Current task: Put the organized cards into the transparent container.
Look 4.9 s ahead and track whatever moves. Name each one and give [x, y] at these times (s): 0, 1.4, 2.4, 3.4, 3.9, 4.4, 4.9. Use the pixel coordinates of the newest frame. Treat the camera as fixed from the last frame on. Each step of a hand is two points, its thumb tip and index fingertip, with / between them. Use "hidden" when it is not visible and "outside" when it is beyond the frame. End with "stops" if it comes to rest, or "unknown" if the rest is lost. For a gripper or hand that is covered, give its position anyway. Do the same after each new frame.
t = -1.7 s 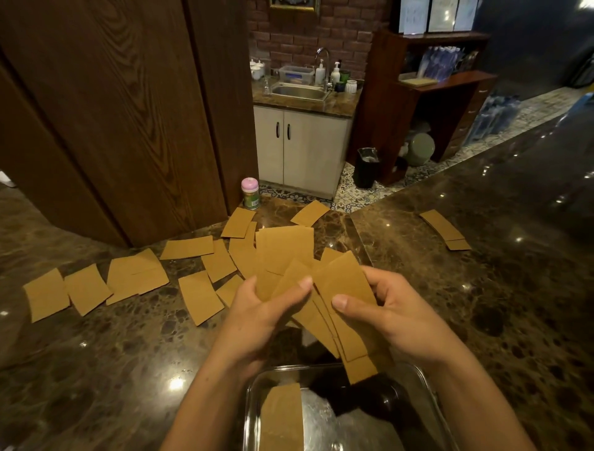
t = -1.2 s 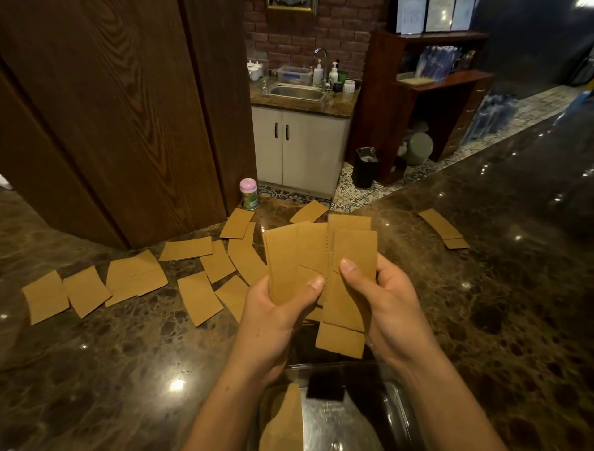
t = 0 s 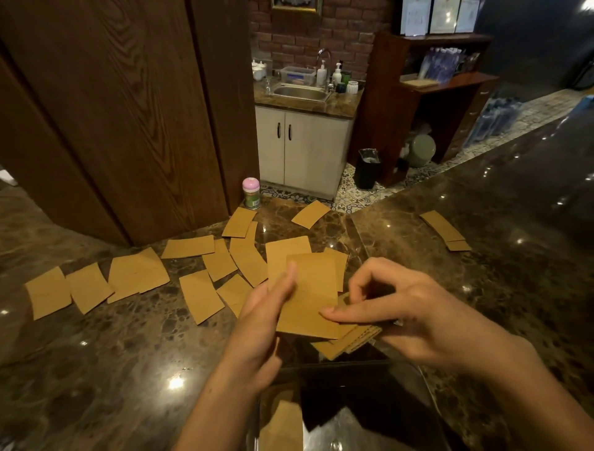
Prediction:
stack of brown cards: [311, 296] [333, 304] [336, 291] [309, 322] [312, 339] [306, 388] outside
left hand: [296, 267]/[313, 268] [310, 273]/[309, 255] [279, 267]/[271, 248] [316, 279]/[312, 249] [329, 305]/[323, 267] [316, 350]/[310, 310] outside/[330, 414]
right hand: [365, 335]/[320, 310] [343, 287]/[334, 270] [350, 276]/[341, 261] [295, 374]/[321, 288] [304, 413]/[311, 323] outside/[300, 351] outside/[306, 445]

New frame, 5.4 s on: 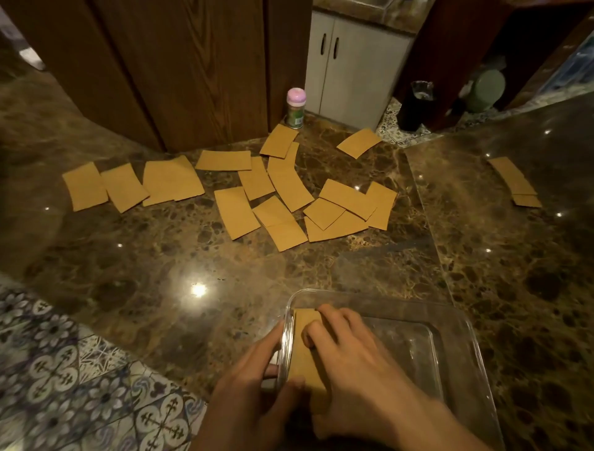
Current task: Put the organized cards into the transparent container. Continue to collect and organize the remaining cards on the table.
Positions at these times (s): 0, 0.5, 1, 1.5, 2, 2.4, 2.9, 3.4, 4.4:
stack of brown cards: [307, 358] [310, 360] [308, 358] [310, 351] [316, 331] stops
stack of brown cards: [332, 214] [332, 214] [332, 214] [332, 214] [332, 214] [326, 219] [323, 225] [342, 204] [382, 248]
brown card: [256, 179] [256, 179] [256, 179] [256, 179] [256, 179] [276, 172] [282, 171] stops
left hand: [311, 386]/[290, 311] [310, 385]/[294, 313] [312, 384]/[290, 311] [317, 384]/[292, 309] [273, 256]/[256, 237] [302, 216]/[269, 197] [300, 220]/[283, 187] [285, 189]/[284, 174] [297, 233]/[298, 214]
right hand: [314, 420]/[301, 334] [312, 410]/[301, 345] [304, 412]/[302, 353] [306, 395]/[305, 339] [328, 255]/[350, 262] [357, 196]/[400, 190] [332, 215]/[350, 207] [367, 191]/[376, 179] [383, 245]/[385, 231]

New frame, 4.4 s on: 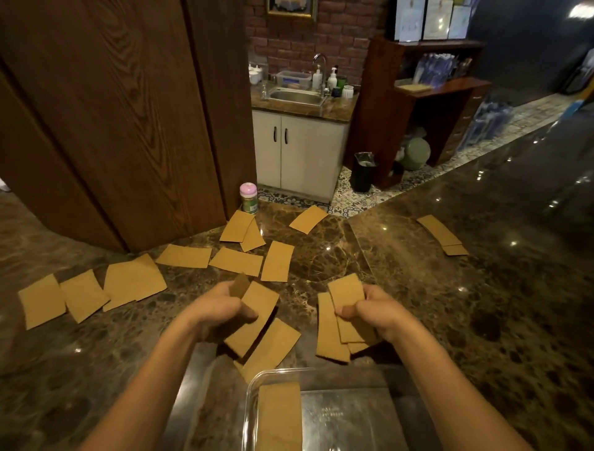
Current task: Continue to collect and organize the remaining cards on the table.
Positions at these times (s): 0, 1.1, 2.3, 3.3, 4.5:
stack of brown cards: [339, 316] [324, 326] [283, 301] [304, 298] [301, 293]
left hand: [256, 317]/[256, 296] [268, 344]/[275, 301] [275, 251]/[296, 237] [314, 295]/[308, 272] [312, 285]/[311, 277]
right hand: [338, 314]/[339, 300] [317, 324]/[315, 310] [261, 322]/[296, 260] [321, 296]/[337, 235] [342, 281]/[339, 277]

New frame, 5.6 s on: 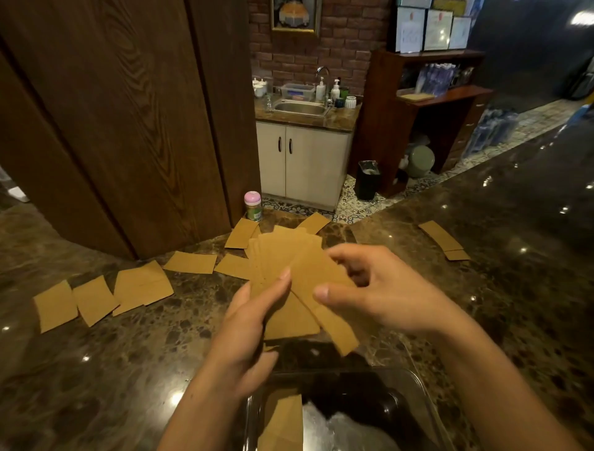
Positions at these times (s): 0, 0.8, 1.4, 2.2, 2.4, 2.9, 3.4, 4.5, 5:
stack of brown cards: [295, 284] [313, 282] [296, 286] [304, 279] [310, 287] [322, 276] [325, 288] stops
left hand: [297, 279]/[297, 268] [315, 291]/[301, 266] [312, 304]/[304, 279] [290, 271]/[276, 259] [312, 278]/[302, 265] [302, 276]/[296, 258] [314, 277]/[314, 262] [308, 284]/[298, 261] [308, 286]/[296, 265]
right hand: [313, 291]/[309, 263] [344, 266]/[328, 261] [343, 345]/[302, 323] [337, 294]/[335, 271] [332, 312]/[331, 270] [350, 277]/[350, 252] [336, 284]/[332, 263] [352, 286]/[342, 261] [352, 290]/[342, 264]

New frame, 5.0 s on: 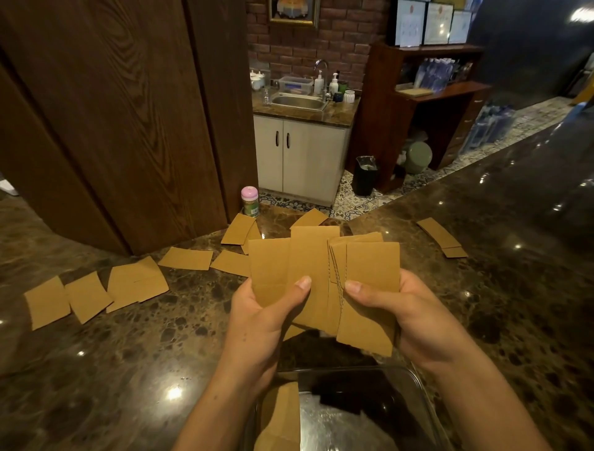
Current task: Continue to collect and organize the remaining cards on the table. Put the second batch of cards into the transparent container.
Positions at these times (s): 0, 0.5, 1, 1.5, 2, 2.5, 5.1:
stack of brown cards: [325, 284] [342, 292] [342, 276] [324, 289] [340, 277] [338, 289] hidden
left hand: [307, 285]/[295, 263] [307, 279]/[310, 249] [314, 288]/[313, 273] [294, 279]/[280, 257] [285, 266]/[299, 254] [310, 287]/[315, 269] unknown
right hand: [352, 290]/[341, 263] [334, 289]/[334, 272] [361, 265]/[354, 246] [344, 302]/[339, 289] [356, 270]/[355, 252] [350, 280]/[348, 256] unknown

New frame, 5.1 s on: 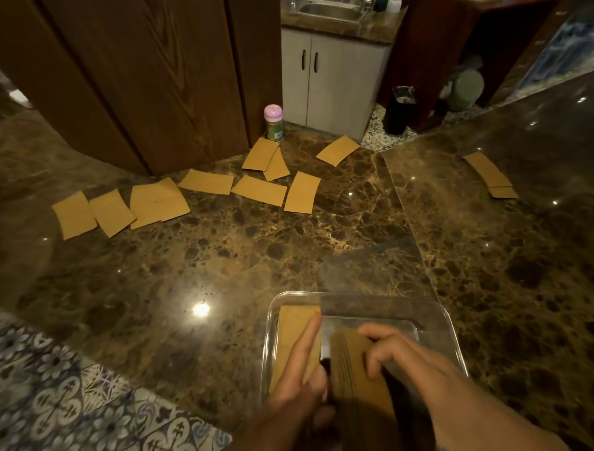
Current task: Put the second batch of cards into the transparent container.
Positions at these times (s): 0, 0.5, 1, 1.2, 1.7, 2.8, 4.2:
stack of brown cards: hidden [333, 361] [333, 350] [327, 323] hidden hidden hidden
bunch of brown cards: [158, 202] [158, 202] [158, 202] [158, 202] [148, 202] [175, 197] [293, 170]
brown card: [260, 191] [260, 191] [260, 191] [260, 191] [259, 190] [286, 203] hidden

